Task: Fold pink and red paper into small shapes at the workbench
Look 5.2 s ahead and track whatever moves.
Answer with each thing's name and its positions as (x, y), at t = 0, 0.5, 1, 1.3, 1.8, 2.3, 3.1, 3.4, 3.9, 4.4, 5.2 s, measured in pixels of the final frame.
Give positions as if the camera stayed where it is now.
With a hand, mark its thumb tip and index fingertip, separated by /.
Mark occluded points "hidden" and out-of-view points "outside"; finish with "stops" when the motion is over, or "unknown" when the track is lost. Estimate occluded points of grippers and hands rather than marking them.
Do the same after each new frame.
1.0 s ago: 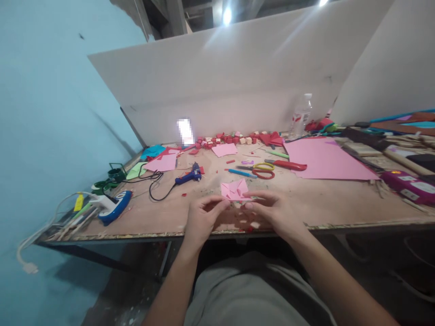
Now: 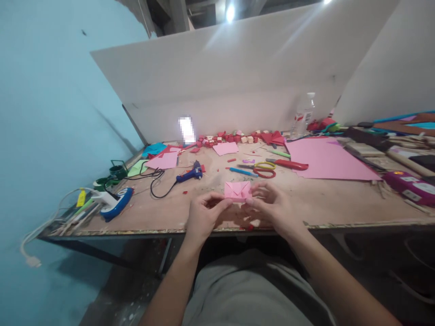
folded pink origami paper: (238, 192) (239, 194) (235, 192) (242, 206) (244, 209) (245, 211) (243, 220) (242, 222) (248, 216) (249, 212) (256, 203)
left hand: (233, 200)/(229, 202) (233, 201)/(230, 203) (229, 196)/(215, 179) (237, 205)/(229, 187) (238, 208)/(236, 208) (239, 210)/(238, 211) (238, 210)/(238, 216) (241, 210)/(242, 218) (244, 212)/(243, 223) (245, 211)/(242, 224) (247, 219)/(251, 215)
right hand: (246, 199)/(251, 195) (245, 201)/(253, 208) (242, 205)/(250, 192) (238, 210)/(244, 212) (246, 212)/(241, 212) (240, 212)/(238, 217) (237, 216)/(240, 229) (238, 214)/(242, 220) (241, 204)/(243, 211) (245, 199)/(244, 206) (255, 189)/(253, 196)

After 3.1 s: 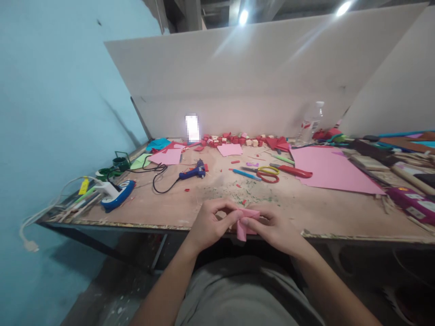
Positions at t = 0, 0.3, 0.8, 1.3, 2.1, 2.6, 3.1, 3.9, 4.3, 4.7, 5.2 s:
folded pink origami paper: (246, 223) (245, 225) (251, 219) (252, 216) (260, 207) (249, 204) (248, 207) (246, 208) (246, 214) (245, 218) (240, 211)
left hand: (242, 212)/(241, 219) (245, 213)/(244, 220) (247, 215)/(245, 226) (248, 215)/(243, 227) (249, 222)/(253, 218) (236, 202)/(236, 203) (234, 203)/(233, 205) (237, 200)/(236, 210) (241, 207)/(241, 217) (242, 209)/(242, 220) (232, 200)/(232, 211)
right hand: (240, 218)/(241, 231) (241, 217)/(244, 223) (246, 207)/(245, 214) (249, 202)/(247, 209) (260, 192)/(256, 199) (257, 197)/(254, 200) (254, 200)/(251, 204) (251, 202)/(251, 207) (246, 207)/(245, 207) (244, 207)/(244, 216) (249, 202)/(251, 212)

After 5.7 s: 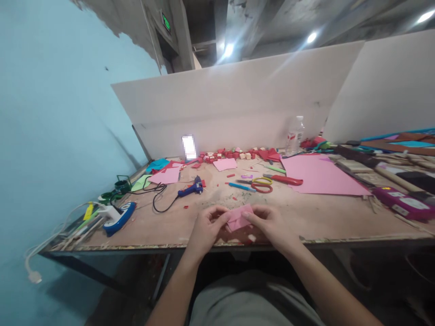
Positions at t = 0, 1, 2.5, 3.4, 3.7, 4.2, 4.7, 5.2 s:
right hand: (241, 211)/(242, 221) (246, 211)/(247, 217) (239, 216)/(242, 221) (245, 218)/(239, 218) (241, 224)/(235, 203) (241, 217)/(239, 212) (240, 214)/(239, 216) (246, 207)/(238, 209)

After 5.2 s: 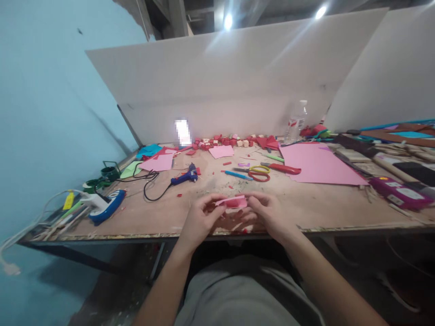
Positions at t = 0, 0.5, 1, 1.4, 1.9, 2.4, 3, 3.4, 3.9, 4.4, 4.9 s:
folded pink origami paper: (232, 203) (232, 209) (234, 210) (235, 211) (233, 208) (234, 209) (233, 209) stops
left hand: (228, 206)/(228, 201) (227, 208)/(229, 205) (231, 209)/(229, 207) (225, 206)/(227, 207) (229, 203)/(225, 197) (231, 202)/(229, 212) (230, 201)/(230, 212) (226, 198)/(228, 210) (226, 199)/(227, 210) (233, 204)/(230, 213) (231, 203)/(230, 210)
right hand: (244, 197)/(235, 198) (235, 212)/(234, 209) (236, 210)/(237, 212) (242, 209)/(235, 206) (245, 206)/(234, 198) (236, 203)/(236, 208) (236, 208)/(235, 204) (235, 207)/(235, 203) (237, 203)/(234, 202) stops

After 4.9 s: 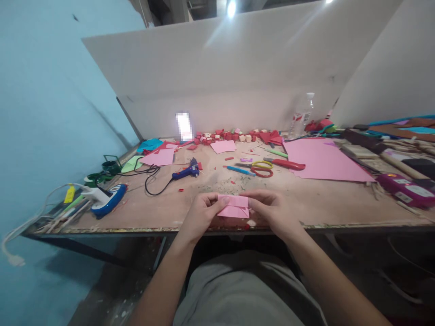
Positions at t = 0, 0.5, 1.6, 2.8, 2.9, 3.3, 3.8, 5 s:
folded pink origami paper: (234, 206) (232, 205) (235, 207) (237, 209) (237, 209) (239, 212) (245, 218) (227, 202)
left hand: (234, 199)/(233, 206) (233, 197)/(229, 207) (229, 194)/(228, 210) (233, 201)/(235, 208) (233, 201)/(235, 209) (235, 202)/(237, 212) (240, 210)/(243, 221) (219, 190)/(219, 201)
right hand: (243, 201)/(239, 199) (244, 193)/(241, 200) (239, 198)/(251, 212) (241, 201)/(242, 210) (241, 200)/(241, 209) (241, 201)/(241, 209) (239, 205)/(240, 210) (243, 193)/(245, 206)

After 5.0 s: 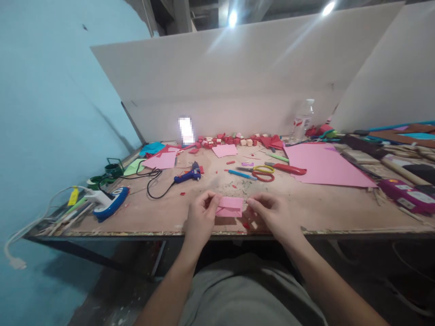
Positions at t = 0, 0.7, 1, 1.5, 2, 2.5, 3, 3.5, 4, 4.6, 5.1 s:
folded pink origami paper: (229, 206) (240, 204) (240, 204) (239, 204) (238, 208) (232, 207) (231, 209) (231, 209) (236, 207) (246, 201) (245, 205)
left hand: (221, 194)/(221, 205) (240, 211)/(238, 198) (236, 202)/(237, 198) (237, 202)/(233, 200) (238, 209)/(237, 205) (237, 206)/(234, 209) (237, 208)/(236, 212) (238, 208)/(237, 211) (240, 206)/(239, 209) (239, 206)/(235, 215) (240, 207)/(234, 216)
right hand: (245, 198)/(247, 210) (242, 204)/(246, 210) (247, 196)/(250, 202) (246, 198)/(246, 206) (240, 203)/(241, 211) (238, 206)/(239, 214) (238, 208)/(237, 216) (236, 209)/(237, 219) (237, 210)/(238, 216) (246, 200)/(243, 203) (245, 204)/(250, 213)

